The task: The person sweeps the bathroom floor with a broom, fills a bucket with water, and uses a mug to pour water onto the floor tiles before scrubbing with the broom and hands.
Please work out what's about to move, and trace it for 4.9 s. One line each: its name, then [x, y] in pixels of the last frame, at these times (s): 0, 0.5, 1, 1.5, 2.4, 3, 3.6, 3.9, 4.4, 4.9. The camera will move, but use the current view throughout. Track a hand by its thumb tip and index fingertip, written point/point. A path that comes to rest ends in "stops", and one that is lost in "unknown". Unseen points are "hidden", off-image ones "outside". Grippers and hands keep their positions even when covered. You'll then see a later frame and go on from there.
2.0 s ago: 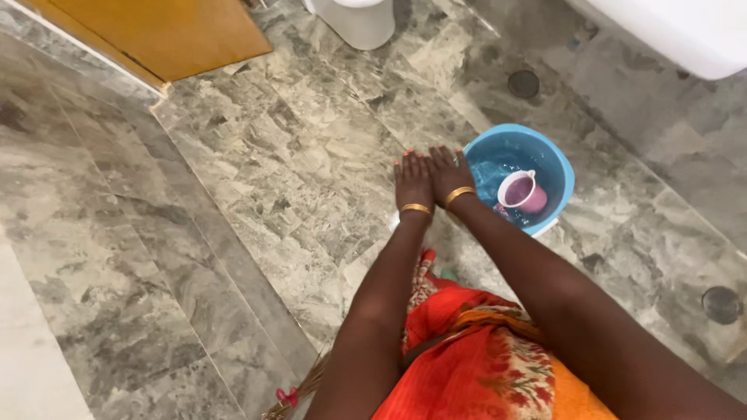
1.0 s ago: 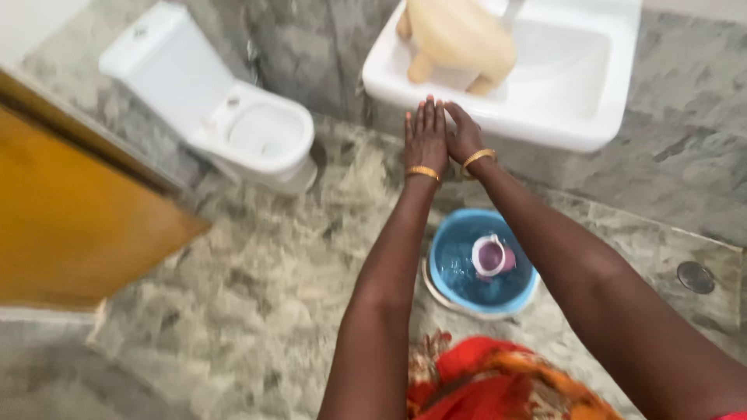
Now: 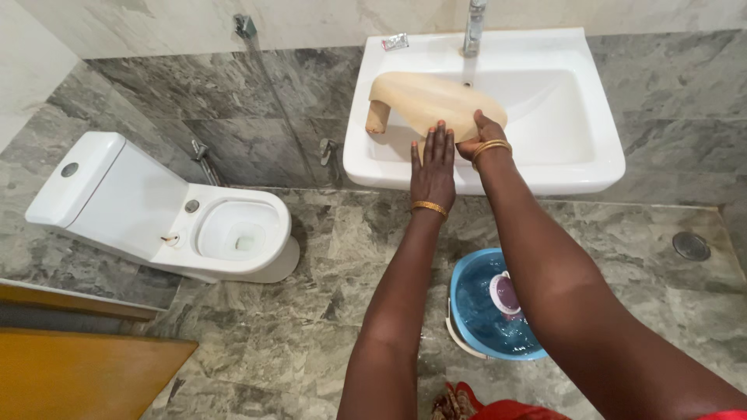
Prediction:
round beige plastic stool: [437, 105] [382, 115] [343, 206] [318, 301] [366, 362] [370, 369] [376, 378] [381, 376] [376, 381] [376, 381]
left hand: [441, 168]/[447, 128] [439, 206]/[415, 178] [426, 285]/[398, 268] [408, 363]/[372, 358] [413, 415]/[390, 399] [413, 409]/[400, 388] outside/[412, 402] [430, 419]/[416, 402] outside/[403, 419] outside
right hand: [479, 113]/[471, 114] [439, 141]/[437, 127] [401, 227]/[393, 202] [375, 314]/[364, 287] [397, 371]/[394, 355] [399, 380]/[398, 369] [410, 393]/[407, 386] [419, 391]/[418, 395] [406, 406]/[402, 402] [389, 413]/[360, 413]

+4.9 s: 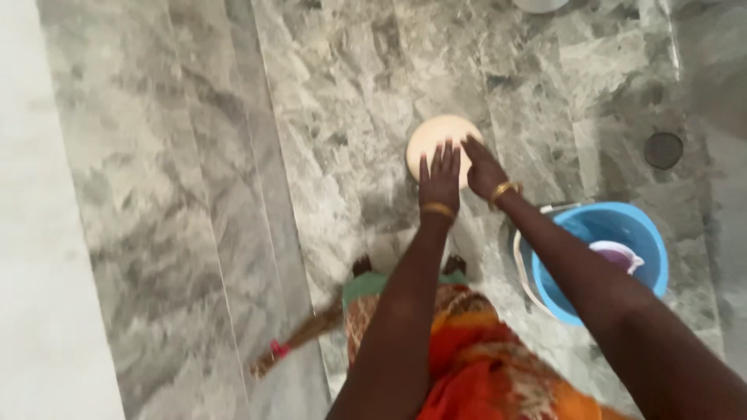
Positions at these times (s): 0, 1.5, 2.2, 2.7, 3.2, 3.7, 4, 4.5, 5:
stick broom with red tie: [303, 334] [303, 334] [306, 338] [308, 342] [300, 286] [313, 213] [346, 160] [422, 104] [460, 45]
left hand: [451, 179]/[454, 147] [290, 302]/[264, 277] [271, 370]/[250, 349] [279, 367]/[276, 361] [278, 312]/[277, 307] [263, 285]/[257, 274] [304, 266]/[298, 248] [395, 210]/[397, 188] [451, 125]/[453, 109]
right hand: [470, 168]/[461, 140] [283, 288]/[265, 265] [269, 369]/[246, 352] [273, 364]/[251, 346] [292, 308]/[268, 290] [285, 242]/[294, 228] [325, 197]/[321, 199] [412, 153]/[410, 159] [452, 97]/[448, 104]

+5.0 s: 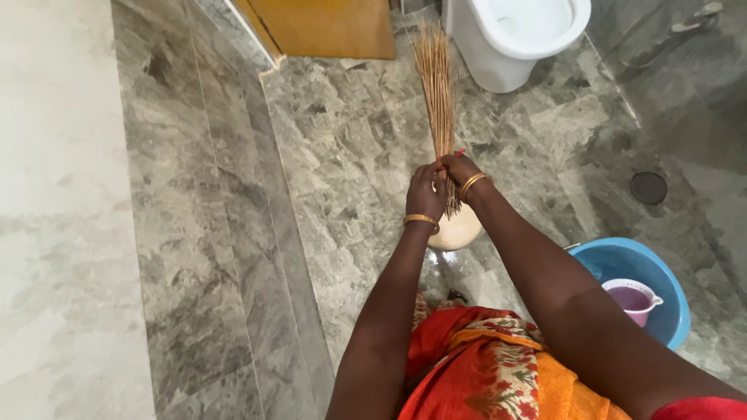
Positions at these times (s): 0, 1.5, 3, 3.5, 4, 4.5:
stick broom with red tie: [440, 117] outside outside outside outside outside
yellow wooden door: [327, 26] [327, 26] outside outside outside outside
left hand: [442, 176]/[441, 164] outside outside outside outside outside
right hand: [440, 156]/[438, 162] [362, 18]/[357, 19] outside outside outside outside

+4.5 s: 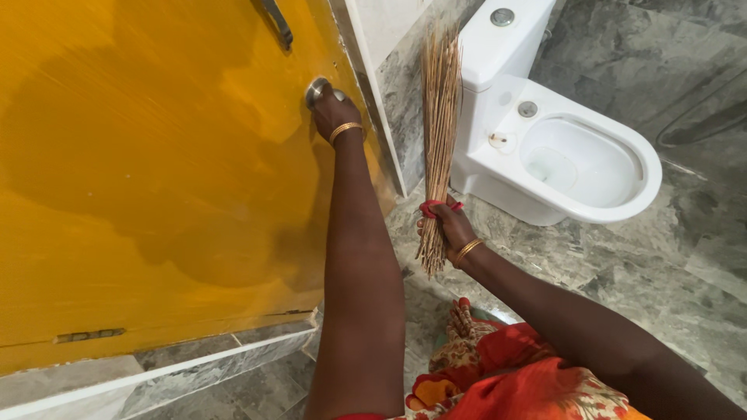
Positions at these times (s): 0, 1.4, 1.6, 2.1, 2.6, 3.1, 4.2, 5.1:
stick broom with red tie: [439, 152] [614, 175] [657, 178] outside outside outside outside [653, 156]
yellow wooden door: [169, 163] [309, 252] stops
left hand: [345, 99]/[327, 86] [582, 204]/[574, 192] [617, 217]/[606, 201] [714, 239]/[695, 219] [719, 227]/[724, 216] [728, 235]/[730, 225] outside [641, 232]/[619, 209]
right hand: [432, 205]/[431, 201] [566, 225]/[575, 213] [606, 223]/[612, 217] [699, 242]/[708, 236] [745, 230]/outside [733, 250]/outside outside [700, 233]/[700, 200]

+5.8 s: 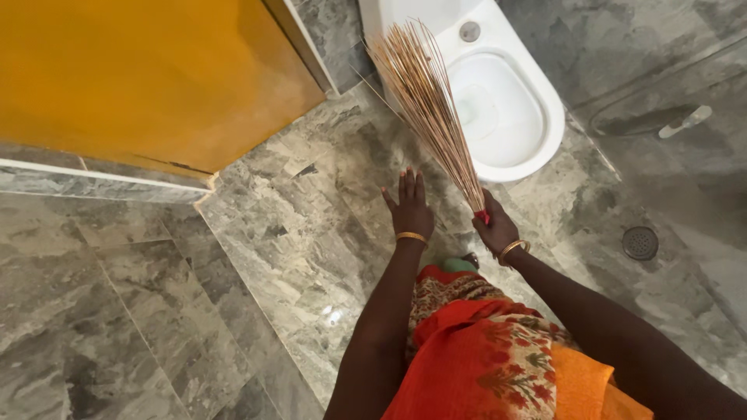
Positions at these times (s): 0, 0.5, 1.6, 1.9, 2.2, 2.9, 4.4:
stick broom with red tie: [444, 134] [415, 157] [373, 167] [380, 165] [388, 179] [370, 184] [352, 173]
left hand: [422, 207]/[417, 172] [390, 234]/[381, 198] [376, 236]/[368, 204] [394, 229]/[378, 201] [399, 239]/[383, 214] [391, 235]/[381, 216] [364, 210]/[349, 207]
right hand: [474, 221]/[483, 187] [426, 251]/[444, 220] [413, 246]/[420, 212] [426, 234]/[430, 204] [433, 241]/[434, 214] [398, 233]/[401, 211] [373, 205]/[373, 184]

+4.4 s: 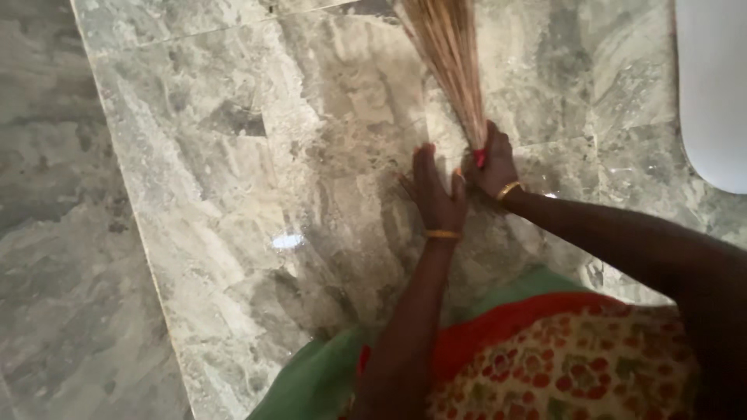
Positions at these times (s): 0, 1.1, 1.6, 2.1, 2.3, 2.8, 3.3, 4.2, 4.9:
stick broom with red tie: [458, 70] [466, 91] [482, 27] [425, 16] [399, 17] [444, 74] [471, 98] [501, 107] [501, 107]
left hand: [458, 168]/[428, 145] [487, 185]/[463, 160] [482, 199]/[456, 171] [477, 193]/[449, 169] [486, 184]/[456, 160] [496, 190]/[470, 165] [502, 217]/[483, 186] [537, 205]/[526, 162] outside
right hand: [465, 161]/[489, 117] [491, 90]/[500, 65] [315, 157]/[327, 150] [331, 126]/[329, 120] [329, 114]/[323, 107] [442, 109]/[425, 89] [553, 164]/[534, 145] [575, 176]/[576, 133] outside

